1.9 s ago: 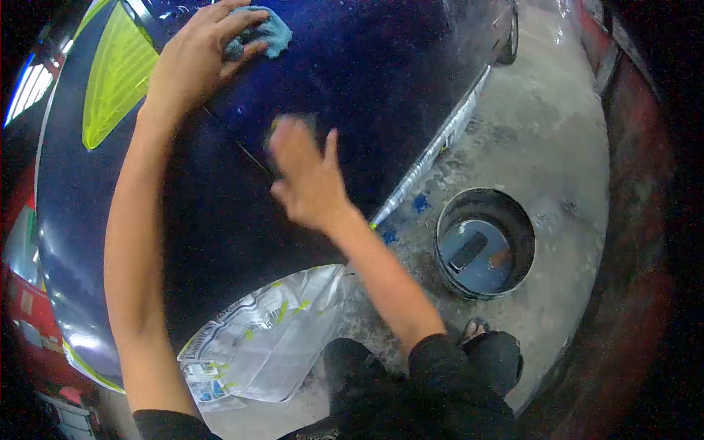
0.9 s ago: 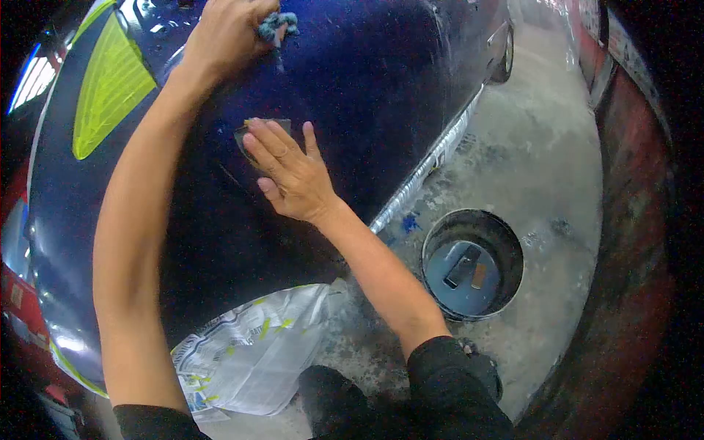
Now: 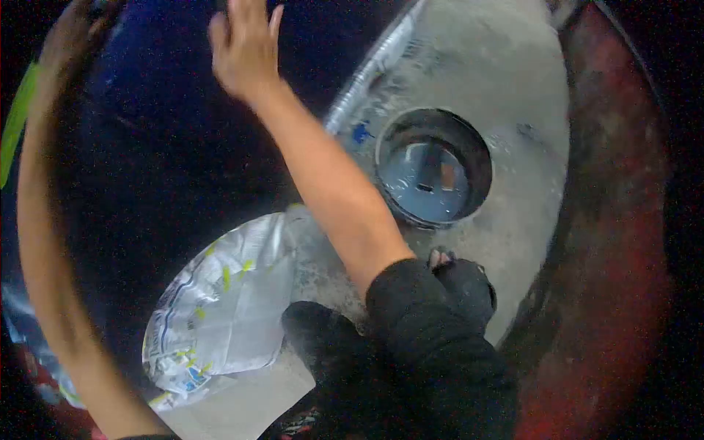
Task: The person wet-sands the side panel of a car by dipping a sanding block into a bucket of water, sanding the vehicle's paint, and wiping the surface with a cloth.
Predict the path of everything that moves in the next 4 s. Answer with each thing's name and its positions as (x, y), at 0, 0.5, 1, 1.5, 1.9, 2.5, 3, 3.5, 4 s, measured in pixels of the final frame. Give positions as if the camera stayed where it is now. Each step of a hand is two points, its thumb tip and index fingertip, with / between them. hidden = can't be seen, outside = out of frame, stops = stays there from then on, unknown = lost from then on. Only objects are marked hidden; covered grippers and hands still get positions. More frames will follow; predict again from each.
light blue cloth: hidden hidden (142, 9) (324, 162) (365, 182) (346, 219) (320, 217) (300, 218) (226, 183)
gray sandpaper sheet with yellow backing: (224, 131) (255, 156) (428, 139) (430, 135) (382, 161) (354, 191) (308, 190) (305, 187) (321, 137)
black sanding block: (429, 168) (429, 168) (429, 168) (429, 168) (429, 166) (429, 164) (319, 179) (327, 207) (343, 173)
right hand: (207, 34)/outside (256, 184)/(253, 152) (430, 140)/(426, 135) (431, 138)/(428, 134) (395, 135)/(384, 151) (424, 164)/(430, 141) (337, 193)/(312, 155) (307, 201)/(312, 161) (337, 127)/(314, 133)

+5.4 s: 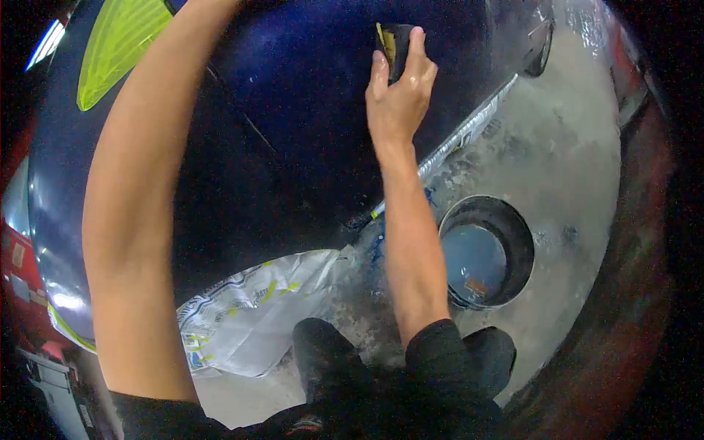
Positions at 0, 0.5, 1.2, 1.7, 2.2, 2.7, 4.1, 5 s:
gray sandpaper sheet with yellow backing: hidden (352, 73) (356, 26) (352, 38) (298, 107) (305, 79) (394, 4) (399, 34)
black sanding block: hidden (356, 91) (359, 43) (356, 53) (302, 121) (311, 94) (398, 19) (405, 51)

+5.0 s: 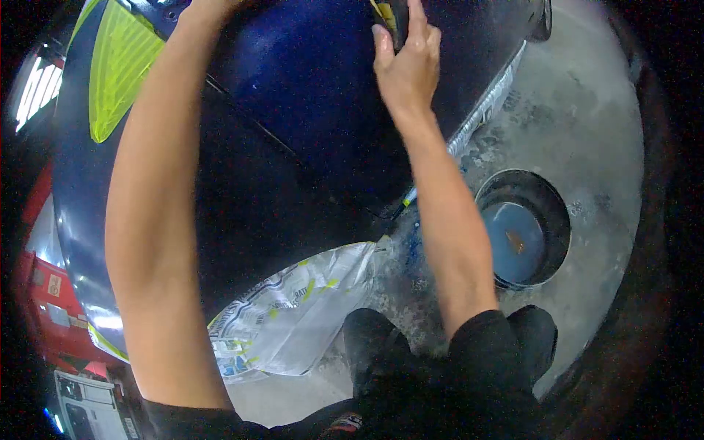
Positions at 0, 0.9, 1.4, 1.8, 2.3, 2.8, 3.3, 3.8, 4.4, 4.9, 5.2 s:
gray sandpaper sheet with yellow backing: (389, 15) (405, 26) (383, 48) (401, 26) (394, 32) (378, 83) (352, 131) (335, 128) (354, 22) (384, 3) (335, 120)
black sanding block: (398, 31) (412, 43) (392, 65) (409, 38) (401, 50) (386, 101) (356, 147) (340, 146) (365, 36) (397, 19) (343, 137)
right hand: (375, 36)/outside (389, 42)/(425, 11) (371, 68)/(409, 30) (385, 34)/(422, 2) (382, 48)/(422, 19) (365, 102)/(404, 64) (340, 154)/(367, 116) (323, 150)/(340, 107) (350, 48)/outside (376, 20)/outside (331, 145)/(345, 103)

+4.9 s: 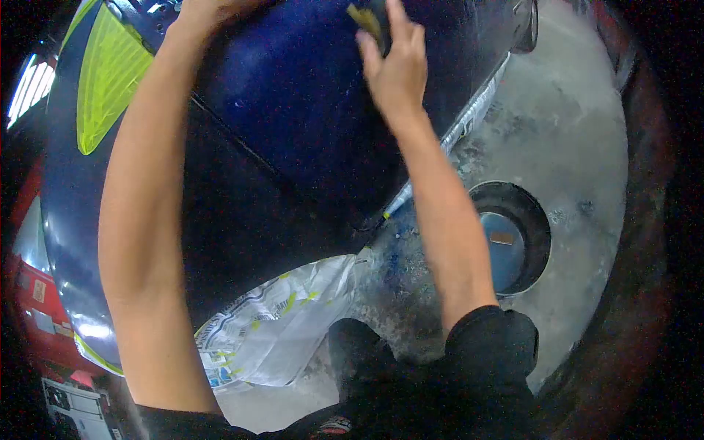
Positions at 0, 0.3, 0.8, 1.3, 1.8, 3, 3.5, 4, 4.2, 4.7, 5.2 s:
gray sandpaper sheet with yellow backing: (371, 19) (317, 136) (331, 92) (346, 33) (346, 19) (319, 130) (349, 45) (363, 11) (282, 86) (290, 104) (326, 49)
black sanding block: (382, 35) (324, 153) (339, 108) (356, 49) (356, 36) (327, 146) (360, 59) (373, 27) (291, 101) (298, 122) (337, 64)
right hand: (361, 36)/outside (313, 161)/(327, 120) (327, 120)/(347, 71) (339, 56)/(368, 11) (332, 42)/outside (321, 153)/(338, 110) (340, 66)/(376, 20) (350, 29)/outside (285, 116)/(304, 57) (287, 117)/(310, 58) (321, 73)/(350, 20)

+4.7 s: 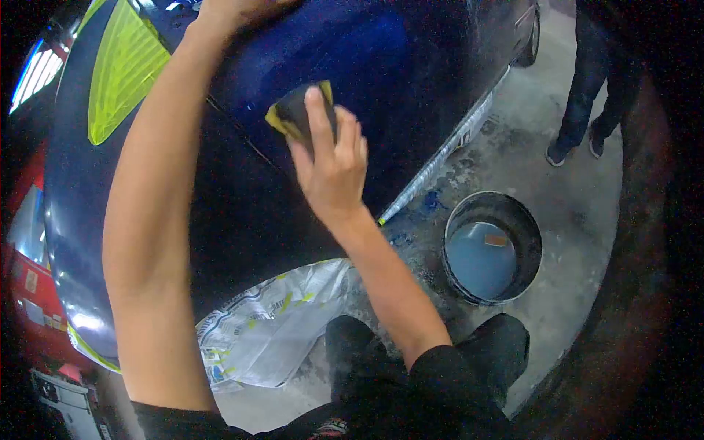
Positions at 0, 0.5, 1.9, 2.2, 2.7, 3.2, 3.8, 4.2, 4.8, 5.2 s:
light blue cloth: hidden hidden hidden outside outside outside outside (301, 21) (322, 58) (334, 81)
gray sandpaper sheet with yellow backing: (298, 111) (334, 61) (407, 47) (312, 131) (325, 71) (380, 37) (364, 40) (417, 54) (423, 117) (403, 200)
black sanding block: (305, 129) (344, 76) (412, 62) (318, 149) (332, 87) (388, 54) (373, 57) (419, 69) (426, 131) (405, 211)
left hand: outside outside outside outside outside outside outside outside outside (368, 122)/(377, 110)
right hand: (294, 123)/(320, 70) (328, 83)/(358, 35) (388, 56)/(425, 32) (303, 158)/(327, 114) (321, 98)/(347, 44) (367, 53)/(404, 19) (351, 56)/(390, 22) (400, 62)/(437, 46) (408, 121)/(440, 110) (395, 203)/(415, 193)

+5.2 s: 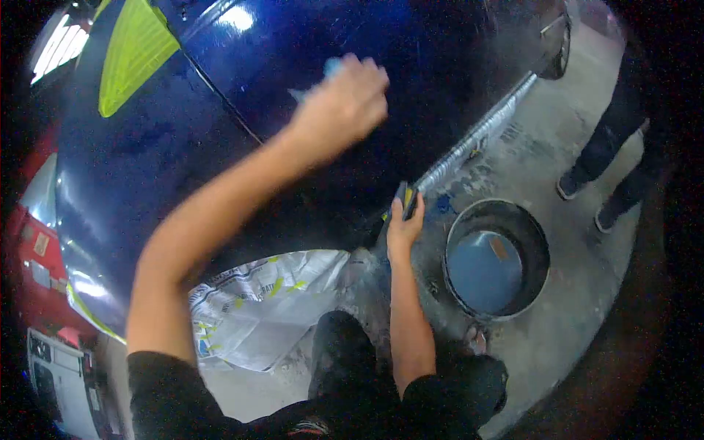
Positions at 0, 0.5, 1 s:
gray sandpaper sheet with yellow backing: (406, 198) (406, 244) (416, 252)
black sanding block: (407, 209) (409, 251) (418, 260)
left hand: (365, 112)/(375, 100) (485, 277)/(495, 271) (483, 285)/(485, 280)
right hand: (397, 200)/(419, 192) (395, 248)/(406, 242) (405, 253)/(414, 244)

